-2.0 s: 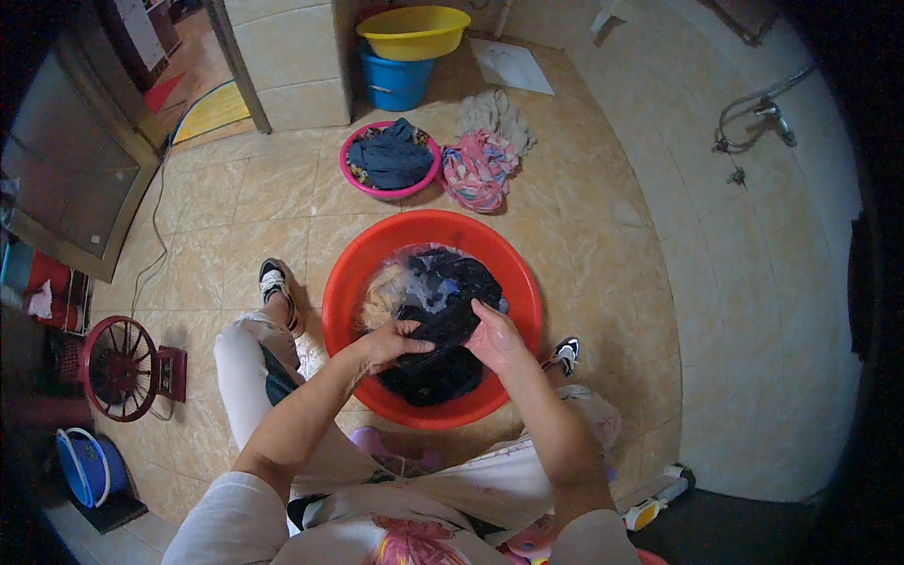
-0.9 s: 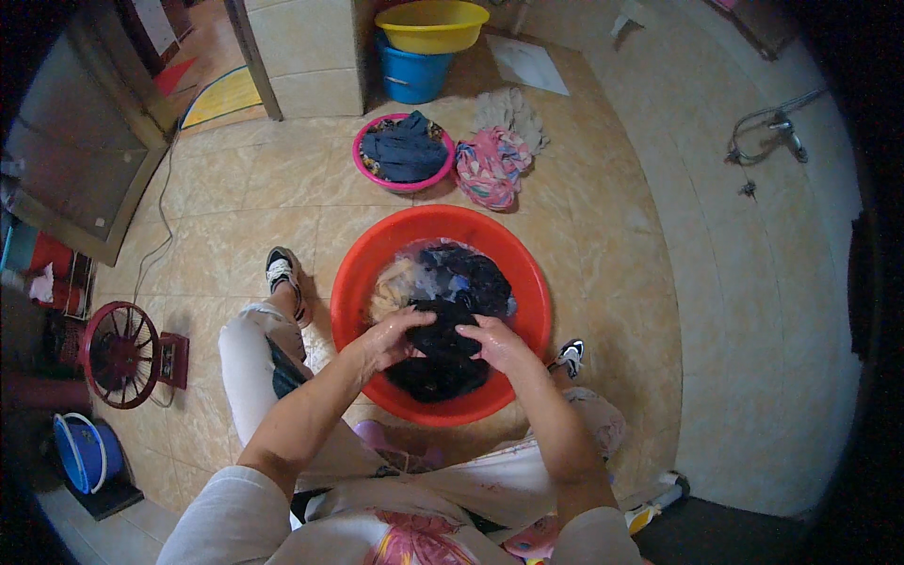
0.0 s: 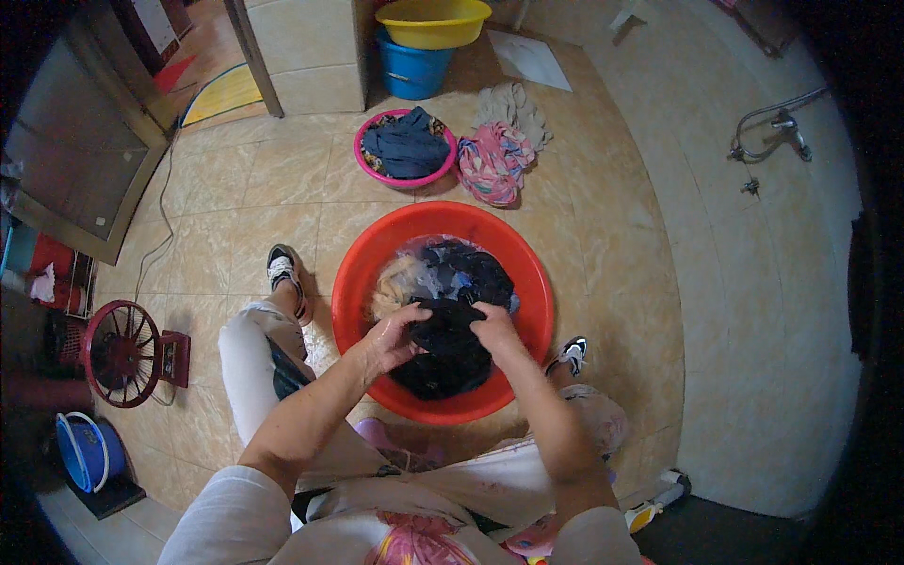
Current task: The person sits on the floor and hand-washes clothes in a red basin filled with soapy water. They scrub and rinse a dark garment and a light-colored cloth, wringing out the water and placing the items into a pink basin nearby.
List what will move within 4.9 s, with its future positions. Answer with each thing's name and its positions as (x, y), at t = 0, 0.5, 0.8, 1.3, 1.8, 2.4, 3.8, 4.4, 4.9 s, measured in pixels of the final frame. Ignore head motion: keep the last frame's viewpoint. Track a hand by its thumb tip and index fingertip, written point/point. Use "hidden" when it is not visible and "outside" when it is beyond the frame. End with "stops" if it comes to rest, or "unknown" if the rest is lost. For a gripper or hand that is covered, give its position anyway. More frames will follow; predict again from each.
long narrow black garment: (445, 325) (452, 324) (437, 327) (433, 312) (451, 290) (421, 343) (473, 321) (465, 331) (453, 332)
left hand: (432, 312)/(439, 305) (428, 326)/(433, 322) (413, 315)/(439, 302) (424, 330)/(446, 308) (350, 275)/(353, 273) (397, 372)/(390, 369) (453, 310)/(456, 313) (437, 315)/(441, 319) (441, 342)/(442, 336)
right hand: (471, 325)/(470, 306) (485, 314)/(470, 292) (467, 312)/(456, 299) (473, 299)/(471, 296) (584, 272)/(572, 266) (435, 342)/(433, 338) (508, 301)/(500, 294) (491, 314)/(483, 311) (485, 314)/(477, 312)

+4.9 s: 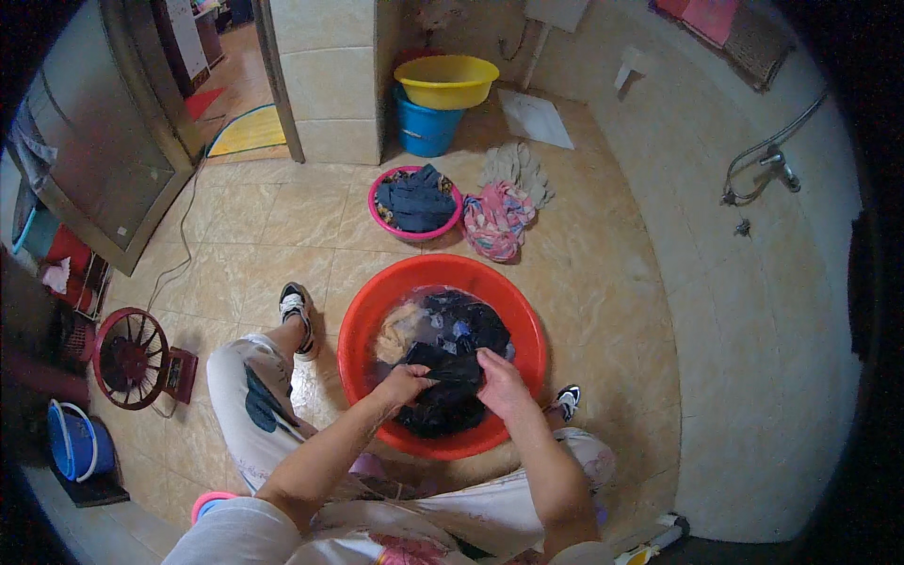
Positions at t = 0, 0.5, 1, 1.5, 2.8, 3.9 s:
left hand: (437, 381)/(440, 376) (436, 388)/(439, 378) (440, 389)/(444, 380) (445, 387)/(448, 375) (441, 382)/(445, 364) (443, 374)/(468, 359)
right hand: (478, 355)/(472, 354) (475, 370)/(468, 356) (468, 371)/(461, 357) (464, 382)/(461, 366) (463, 383)/(466, 355) (474, 346)/(453, 337)

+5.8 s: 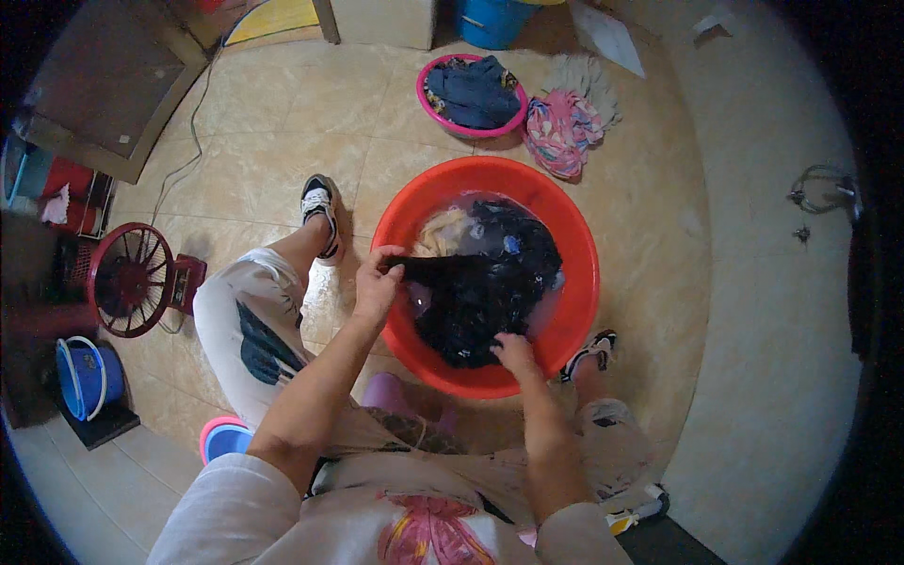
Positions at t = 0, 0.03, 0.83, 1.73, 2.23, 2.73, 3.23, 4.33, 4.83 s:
long narrow black garment: (449, 280) (447, 280) (535, 308) (564, 288) (552, 296) (543, 302) (563, 311) (504, 294) (549, 263)
left hand: (402, 265)/(404, 251) (407, 265)/(409, 251) (519, 273)/(522, 282) (498, 288)/(497, 293) (535, 279)/(541, 280) (512, 267)/(520, 277) (548, 303)/(551, 285) (465, 217)/(458, 194) (452, 264)/(469, 274)
right hand: (493, 349)/(498, 335) (495, 342)/(501, 328) (569, 328)/(561, 294) (610, 294)/(606, 280) (572, 312)/(569, 306) (602, 285)/(593, 280) (591, 283)/(583, 281) (533, 282)/(528, 288) (603, 279)/(566, 265)

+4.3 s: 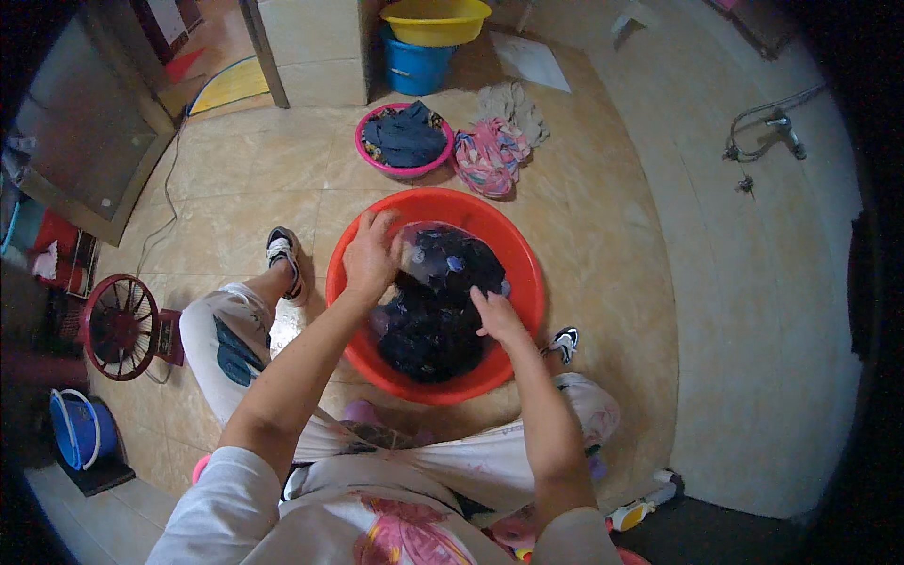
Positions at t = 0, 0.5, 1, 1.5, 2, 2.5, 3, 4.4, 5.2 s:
long narrow black garment: (452, 304) (482, 266) (458, 292) (443, 260) (444, 317) (437, 337) (432, 261) (414, 265) (428, 256)
beige cloth: (395, 261) (395, 261) (395, 261) (396, 251) (398, 264) (410, 237) stops
bundle of dark clothes: (431, 342) (431, 342) (431, 342) (433, 325) (436, 363) (437, 348) (437, 298) stops
left hand: (398, 234)/(390, 217) (402, 283)/(419, 292) (458, 268)/(459, 271) (408, 270)/(394, 248) (423, 330)/(427, 324) (416, 363)/(425, 356) (397, 300)/(398, 300) (389, 261)/(393, 264) (401, 236)/(396, 239)
right hand: (474, 287)/(475, 297) (528, 265)/(493, 261) (419, 312)/(432, 280) (463, 254)/(459, 236) (455, 337)/(454, 339) (454, 355)/(451, 345) (450, 262)/(464, 250) (442, 281)/(447, 271) (466, 248)/(467, 255)

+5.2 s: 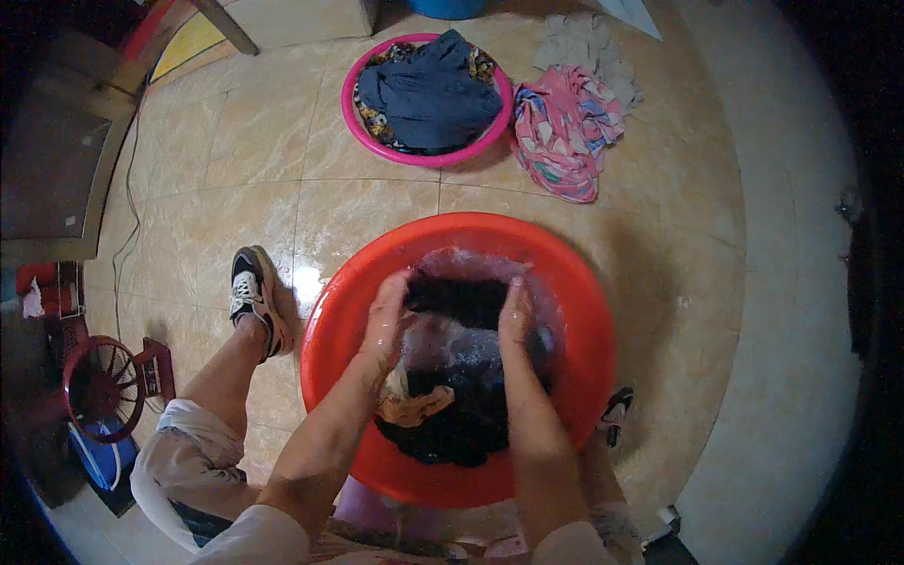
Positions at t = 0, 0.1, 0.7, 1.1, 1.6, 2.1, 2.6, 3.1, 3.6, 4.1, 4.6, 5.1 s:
long narrow black garment: (456, 299) (459, 275) (428, 341) (452, 294) (431, 318) (438, 334) (459, 307) (426, 323) (438, 303) (469, 427) (466, 513) (470, 443)
left hand: (413, 285)/(408, 274) (398, 300)/(392, 288) (425, 301)/(448, 303) (398, 284)/(423, 283) (399, 308)/(432, 305) (428, 304)/(443, 306) (398, 288)/(411, 281) (433, 299)/(453, 299) (416, 341)/(425, 343) (466, 385)/(476, 393) (458, 519)/(503, 482) (460, 482)/(438, 459)
right hand: (514, 283)/(514, 284) (482, 304)/(487, 300) (412, 406)/(411, 401) (502, 285)/(502, 287) (439, 366)/(447, 341) (451, 299)/(453, 298) (486, 317)/(488, 298) (413, 346)/(423, 337) (475, 328)/(471, 312) (490, 445)/(485, 426) (509, 473)/(498, 443) (449, 408)/(493, 360)

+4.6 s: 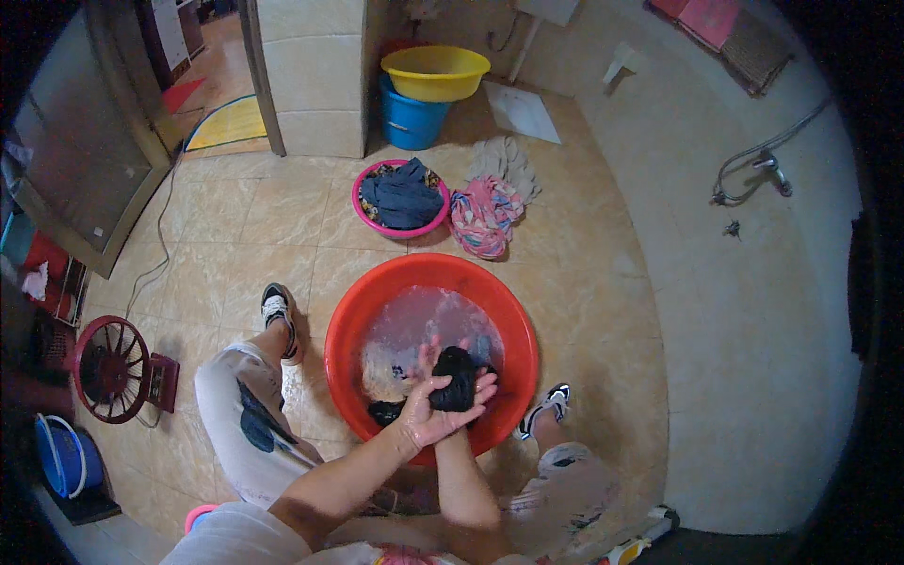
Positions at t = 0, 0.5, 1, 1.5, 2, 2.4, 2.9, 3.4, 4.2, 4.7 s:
long narrow black garment: (453, 380) (446, 383) (455, 383) (446, 384) (430, 379) (430, 375) (422, 384) (485, 255) (458, 251) (459, 252)
beige cloth: (381, 377) (381, 377) (381, 377) (381, 377) (381, 377) (381, 377) (381, 377) (386, 380) (406, 361) (404, 337)
left hand: (449, 377)/(472, 366) (444, 403)/(425, 393) (451, 369)/(469, 377) (457, 402)/(444, 396) (438, 392)/(425, 376) (426, 390)/(421, 358) (407, 384)/(396, 355) (371, 390)/(365, 387) (379, 354)/(382, 356) (397, 333)/(398, 333)
right hand: (474, 361)/(463, 340) (428, 363)/(452, 339) (493, 370)/(480, 326) (447, 334)/(443, 367) (453, 332)/(437, 356) (429, 381)/(435, 363) (428, 381)/(433, 371) (496, 269)/(487, 267) (416, 337)/(411, 341) (477, 260)/(468, 270)

